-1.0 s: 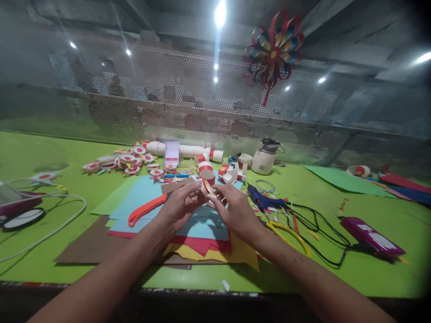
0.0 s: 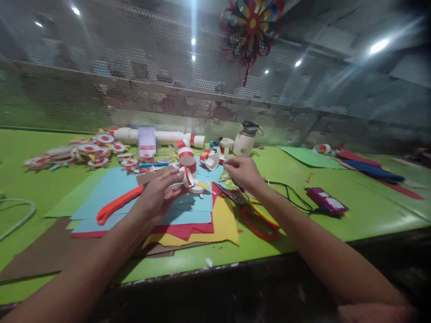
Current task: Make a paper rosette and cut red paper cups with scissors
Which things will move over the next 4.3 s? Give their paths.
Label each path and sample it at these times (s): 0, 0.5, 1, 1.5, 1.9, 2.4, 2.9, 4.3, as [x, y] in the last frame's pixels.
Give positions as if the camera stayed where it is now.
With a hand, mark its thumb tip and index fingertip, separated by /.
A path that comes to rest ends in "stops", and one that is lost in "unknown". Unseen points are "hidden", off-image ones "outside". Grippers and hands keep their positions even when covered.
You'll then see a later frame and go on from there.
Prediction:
red and white paper cup base: [188, 178] [197, 179] [190, 174] [189, 170] [185, 168] stops
large scissors with red and yellow handles: [244, 203] [245, 206] [258, 201] [232, 202] [223, 205] stops
left hand: [187, 173]/[190, 171] [195, 181]/[195, 168] [193, 178]/[190, 162] [186, 171]/[185, 162] [188, 174]/[186, 164] [185, 171]/[183, 163] [184, 169]/[184, 166] [186, 170]/[185, 168]
right hand: [227, 167]/[223, 167] [267, 223]/[246, 204] [268, 218]/[254, 201] [230, 216]/[230, 200] [219, 219]/[220, 201] [217, 221]/[221, 204] [215, 223]/[220, 205] [217, 219]/[218, 206]

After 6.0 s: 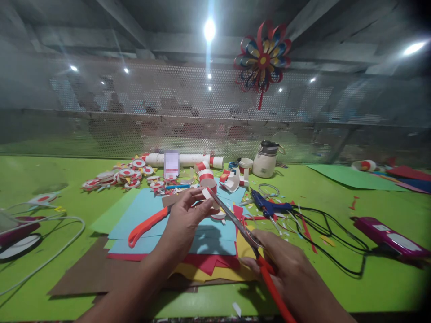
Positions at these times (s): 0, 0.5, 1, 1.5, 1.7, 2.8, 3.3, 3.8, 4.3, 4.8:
right hand: [247, 258]/[248, 241] [248, 261]/[250, 242] [247, 262]/[252, 250] [249, 261]/[251, 248] [249, 261]/[251, 244] [249, 264]/[249, 248] [249, 262]/[250, 254] [249, 264]/[250, 250] stops

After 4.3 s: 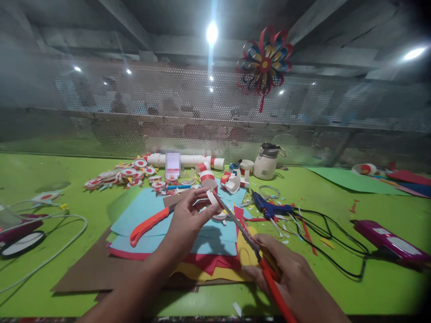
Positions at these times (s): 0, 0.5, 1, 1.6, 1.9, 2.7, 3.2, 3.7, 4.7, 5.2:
red and white paper cup base: [213, 197] [213, 198] [215, 200] [215, 199] [217, 202] [220, 205] stops
large scissors with red and yellow handles: [255, 245] [255, 245] [256, 248] [265, 238] [266, 245] [262, 252] [262, 255] [263, 258] stops
left hand: [218, 204]/[213, 191] [218, 205]/[213, 192] [220, 207]/[215, 192] [219, 210]/[212, 189] [218, 213]/[213, 190] [218, 216]/[220, 194] [217, 216]/[223, 195] [217, 217]/[224, 196] [216, 215]/[223, 198] [216, 218]/[228, 201]
right hand: [248, 263]/[250, 249] [248, 264]/[250, 247] [249, 263]/[250, 249] [258, 248]/[259, 239] [260, 255]/[258, 243] [254, 271]/[258, 264] [256, 272]/[259, 272] [256, 274]/[256, 273] [257, 277]/[257, 273] [262, 278]/[256, 273]

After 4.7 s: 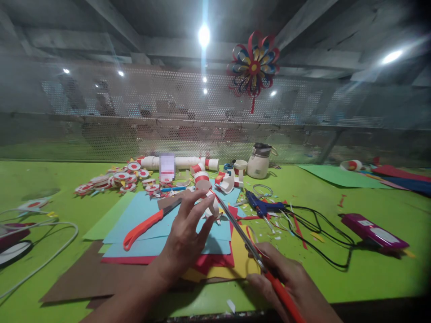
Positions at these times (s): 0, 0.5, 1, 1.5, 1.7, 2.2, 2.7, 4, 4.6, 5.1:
red and white paper cup base: [213, 205] [215, 203] [214, 202] [218, 203] [218, 204] [219, 205] [220, 207] [190, 191] [199, 198] [197, 198]
large scissors with red and yellow handles: [255, 255] [256, 256] [255, 256] [259, 256] [260, 257] [261, 257] [261, 256] [264, 230] [273, 247] [273, 247]
left hand: [209, 215]/[214, 198] [209, 217]/[219, 201] [208, 217]/[218, 202] [209, 221]/[223, 204] [209, 220]/[224, 205] [209, 222]/[225, 205] [209, 222]/[226, 208] [194, 193]/[190, 184] [206, 203]/[198, 185] [200, 198]/[198, 189]
right hand: [248, 272]/[249, 269] [252, 273]/[248, 269] [251, 273]/[248, 271] [253, 273]/[252, 272] [254, 273]/[252, 269] [256, 272]/[253, 269] [253, 275]/[258, 273] [273, 231]/[294, 245] [227, 198]/[223, 197] [228, 204]/[224, 198]

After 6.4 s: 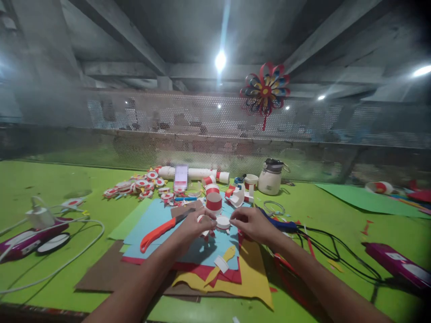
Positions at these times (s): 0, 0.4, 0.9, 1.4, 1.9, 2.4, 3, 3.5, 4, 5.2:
red and white paper cup base: [204, 224] [205, 225] [205, 229] [206, 225] [205, 224] [205, 225] [199, 216] [194, 210] [205, 231] [198, 222]
white paper cup base with red tabs: [222, 222] [223, 224] [222, 220] [226, 211] [219, 215] [224, 214] [222, 214] [226, 220] [224, 245] [218, 223]
left hand: [221, 221]/[216, 220] [220, 220]/[215, 223] [218, 217]/[216, 223] [216, 212]/[217, 211] [218, 217]/[216, 219] [218, 214]/[218, 217] [219, 225]/[221, 224] [210, 206]/[208, 203] [220, 234]/[221, 231] [212, 213]/[208, 210]
right hand: [232, 220]/[232, 223] [222, 227]/[220, 222] [228, 226]/[226, 230] [229, 218]/[231, 221] [224, 224]/[221, 225] [229, 212]/[225, 216] [227, 209]/[221, 217] [230, 215]/[233, 224] [227, 233]/[233, 243] [229, 267]/[224, 253]

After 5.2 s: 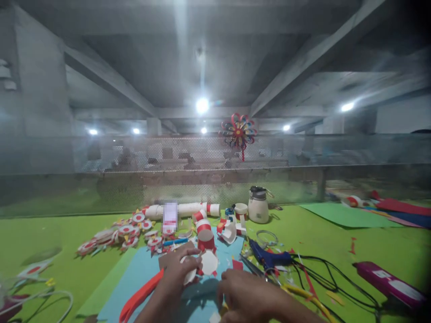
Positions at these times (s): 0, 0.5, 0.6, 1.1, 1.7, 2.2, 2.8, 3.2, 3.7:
red and white paper cup base: [189, 269] [192, 272] [193, 271] [192, 272] [194, 273] [191, 269] [195, 273] [197, 276] [199, 277]
yellow paper strip with white band: [219, 321] [219, 321] [219, 321] [219, 321] [219, 321] [218, 317] [220, 270] [215, 267] [215, 267]
left hand: [204, 256]/[199, 252] [207, 259]/[203, 256] [208, 258]/[203, 256] [205, 263]/[203, 258] [208, 265]/[206, 258] [204, 258]/[201, 255] [209, 261]/[206, 259] [212, 264]/[209, 261] [212, 264]/[210, 262]
right hand: outside/[221, 305] [227, 311]/[227, 305] [227, 305]/[225, 300] [222, 320]/[224, 311] outside/[234, 317] [227, 319]/outside [228, 273]/[231, 279] [223, 265]/[228, 271] [223, 267]/[229, 270]

